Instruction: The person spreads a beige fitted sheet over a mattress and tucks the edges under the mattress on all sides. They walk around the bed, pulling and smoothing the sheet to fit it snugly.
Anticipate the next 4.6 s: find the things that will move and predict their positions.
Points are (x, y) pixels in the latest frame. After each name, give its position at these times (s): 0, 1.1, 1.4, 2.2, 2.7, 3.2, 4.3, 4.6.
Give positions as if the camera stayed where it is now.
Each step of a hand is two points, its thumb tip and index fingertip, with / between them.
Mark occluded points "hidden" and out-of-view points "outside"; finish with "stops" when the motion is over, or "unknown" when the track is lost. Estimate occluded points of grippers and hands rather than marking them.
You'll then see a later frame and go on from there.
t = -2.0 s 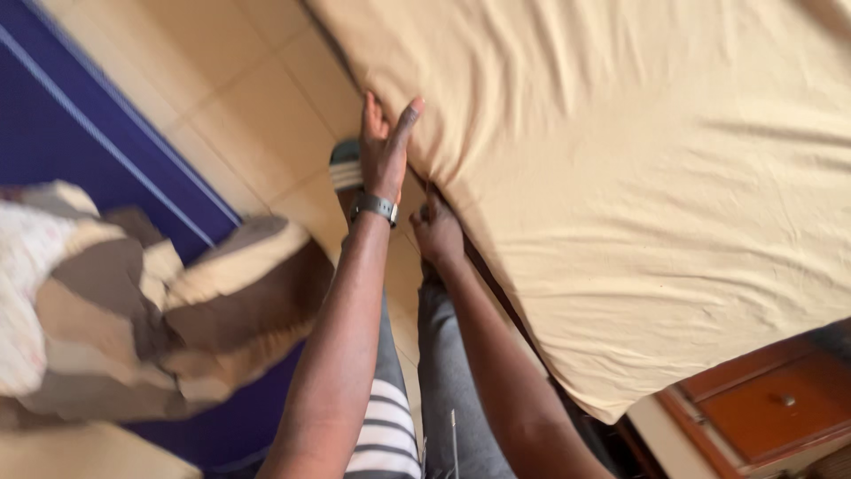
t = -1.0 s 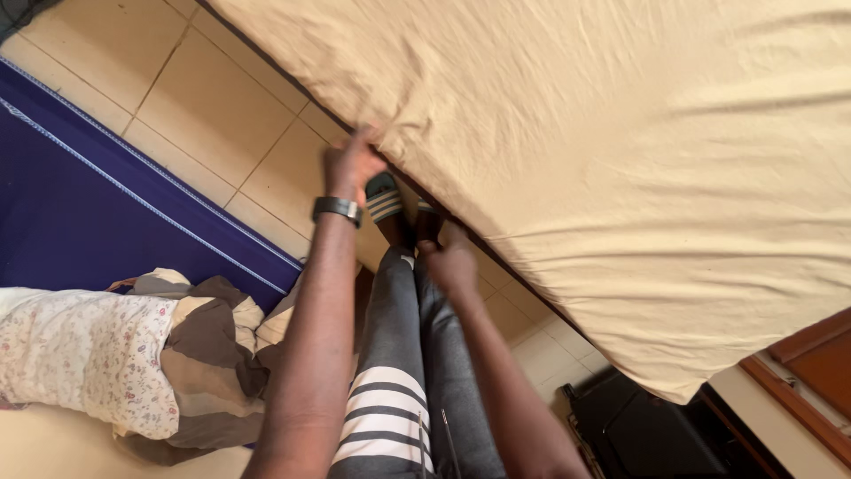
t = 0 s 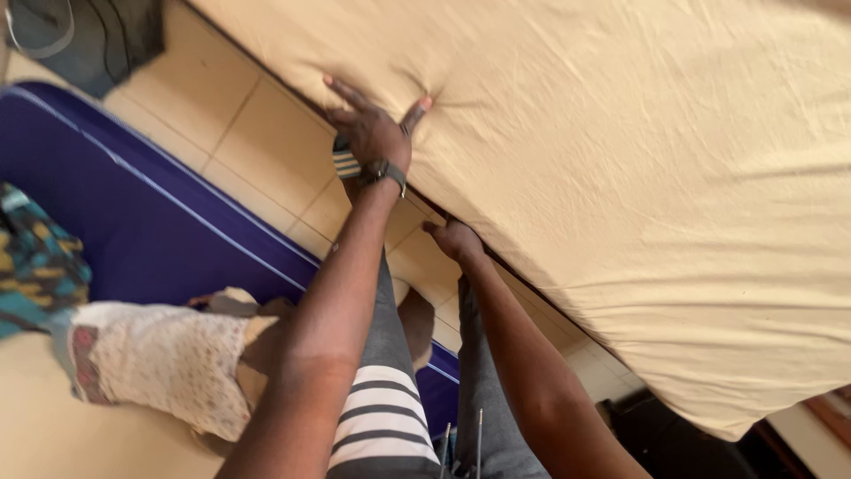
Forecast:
beige fitted sheet: (612, 160) (494, 39) (489, 23) outside outside (375, 7) outside outside
left hand: (429, 104)/(327, 81) outside outside outside outside outside outside outside
right hand: (424, 222)/(448, 204) (335, 144)/(356, 139) (332, 159)/(370, 151) (317, 85)/(418, 118) (332, 92)/(425, 119) (330, 85)/(428, 122) (314, 74)/(416, 114) (320, 68)/(423, 97)

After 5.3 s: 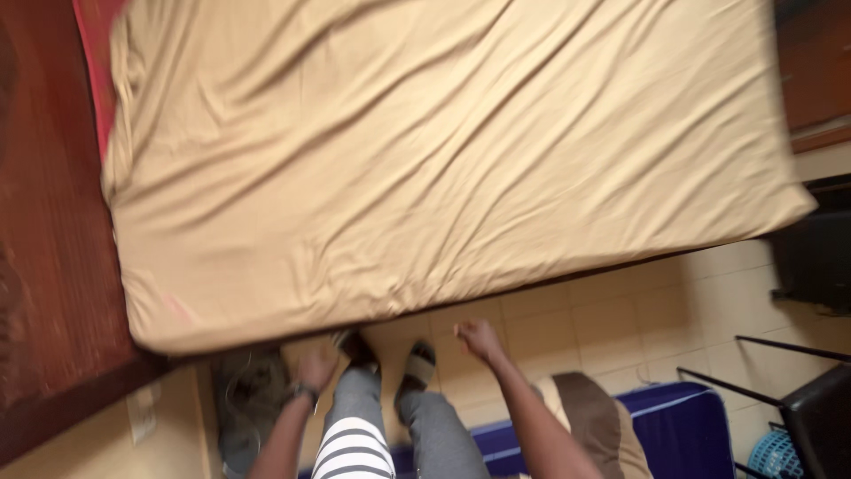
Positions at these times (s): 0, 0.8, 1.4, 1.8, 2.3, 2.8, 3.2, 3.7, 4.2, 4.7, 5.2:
left hand: (343, 353)/(328, 346) (345, 333)/(342, 346) (437, 329)/(433, 343) (518, 346)/(507, 356) (701, 281)/(685, 292) (767, 279)/(747, 296) (791, 294)/(774, 308) outside/(850, 239) outside outside outside
right hand: (451, 324)/(454, 330) (514, 421)/(505, 415) (607, 455)/(593, 452) (688, 460)/(669, 454) (738, 416)/(715, 412) (830, 411)/(808, 408) outside outside outside outside outside

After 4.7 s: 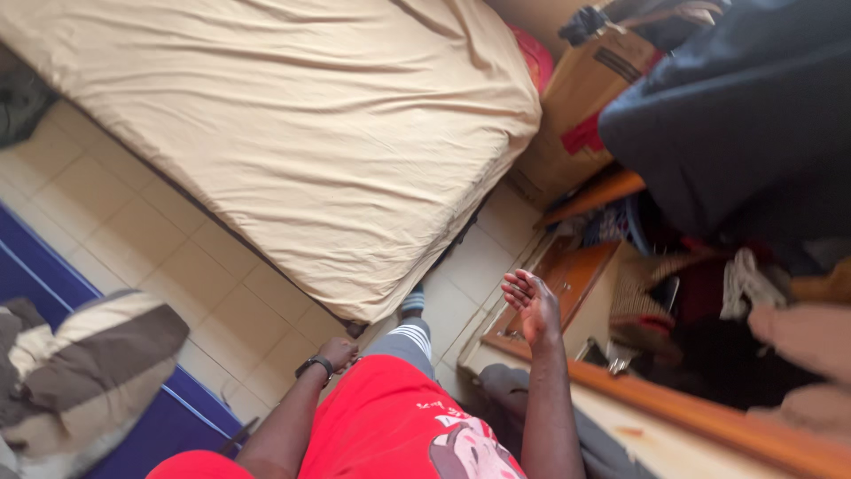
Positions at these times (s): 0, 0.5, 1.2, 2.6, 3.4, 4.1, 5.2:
beige fitted sheet: (312, 120) (312, 120) (312, 120) (374, 120) (400, 152) (408, 140) (413, 140)
left hand: (360, 344)/(357, 354) (387, 247)/(391, 255) (422, 267)/(417, 269) (444, 163)/(423, 166) (448, 174)/(407, 175) (447, 176)/(407, 180) (445, 130)/(435, 127)
right hand: (531, 278)/(518, 273) (553, 271)/(542, 276) (541, 165)/(550, 178) (527, 72)/(536, 73) (521, 96)/(546, 72) (520, 94)/(546, 79) (521, 93)/(538, 93)

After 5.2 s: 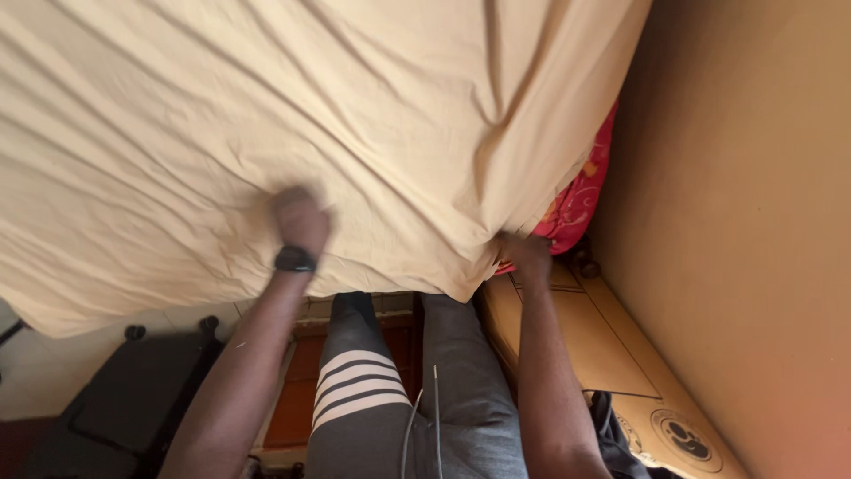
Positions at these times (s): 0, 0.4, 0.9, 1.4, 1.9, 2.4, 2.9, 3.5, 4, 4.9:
beige fitted sheet: (306, 140) (321, 132) (317, 134) (332, 148) (337, 151) (349, 153) (346, 160) (341, 153) (343, 162) (338, 166)
left hand: (322, 210)/(313, 190) (548, 183)/(552, 178) (560, 182)/(567, 174) (560, 190)/(566, 183) (566, 192)/(570, 185) (438, 229)/(429, 219) (482, 261)/(479, 246) (481, 283)/(480, 265) (332, 270)/(337, 277) (266, 298)/(274, 299)
right hand: (499, 231)/(526, 241) (563, 152)/(559, 170) (552, 157)/(560, 170) (595, 176)/(609, 181) (590, 240)/(609, 240) (604, 228)/(633, 221) (599, 256)/(609, 257) (560, 260)/(576, 257) (530, 264)/(540, 256) (490, 261)/(507, 252)

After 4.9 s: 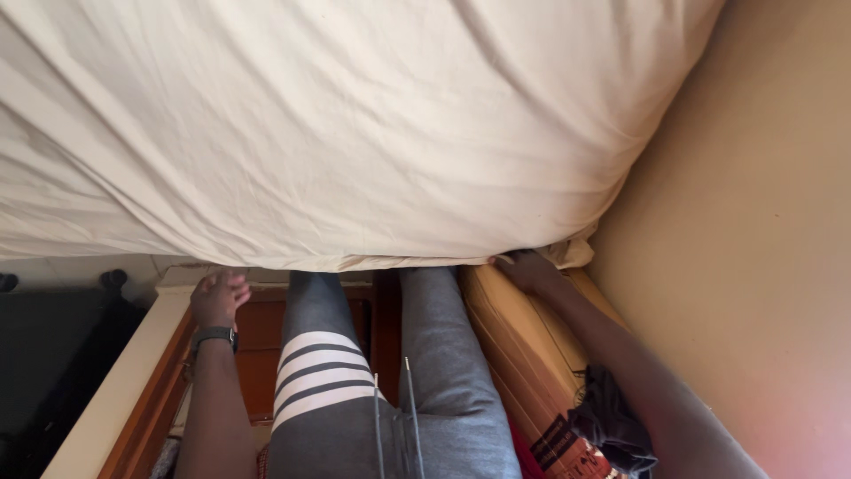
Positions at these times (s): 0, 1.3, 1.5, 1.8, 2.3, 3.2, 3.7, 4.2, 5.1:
beige fitted sheet: (346, 126) (369, 139) (375, 131) (377, 132) (363, 140) (347, 147) (345, 144) (344, 150) (295, 173)
left hand: (222, 267)/(230, 267) (382, 259)/(382, 256) (384, 250)/(381, 252) (389, 245)/(383, 239) (317, 260)/(316, 248) (269, 229)/(262, 229) (223, 239)/(215, 236) (228, 234)/(225, 233) (389, 276)/(400, 249)
right hand: (492, 258)/(505, 248) (430, 263)/(454, 248) (420, 259)/(455, 241) (430, 244)/(443, 228) (415, 280)/(431, 261) (407, 262)/(428, 247) (441, 244)/(439, 238) (451, 234)/(448, 230) (409, 276)/(414, 252)

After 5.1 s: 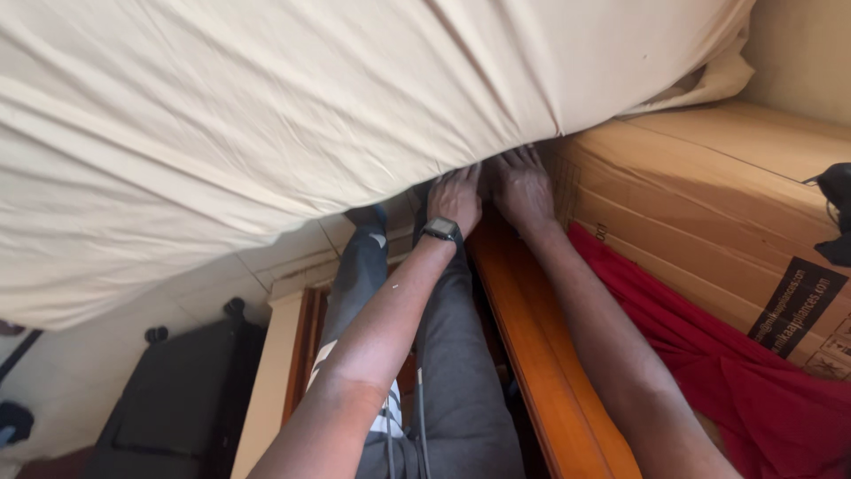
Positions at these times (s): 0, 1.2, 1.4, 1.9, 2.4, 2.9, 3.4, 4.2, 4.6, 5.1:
beige fitted sheet: (332, 106) (314, 108) (312, 112) (289, 112) outside outside (231, 12) (275, 87) (277, 94) (253, 109)
left hand: (473, 193)/(476, 156) (227, 242)/(241, 256) (232, 254)/(249, 262) (169, 270)/(182, 272) (136, 282)/(148, 275) (216, 248)/(224, 245) (262, 225)/(263, 213) (156, 297)/(171, 288) (158, 280)/(155, 273) (83, 293)/(111, 293)
right hand: (497, 181)/(494, 150) (443, 194)/(455, 163) (419, 209)/(423, 176) (409, 215)/(419, 176) (423, 170)/(415, 168) (404, 184)/(404, 186) (414, 170)/(410, 174) (396, 224)/(396, 192) (378, 200)/(401, 169) (359, 230)/(370, 193)

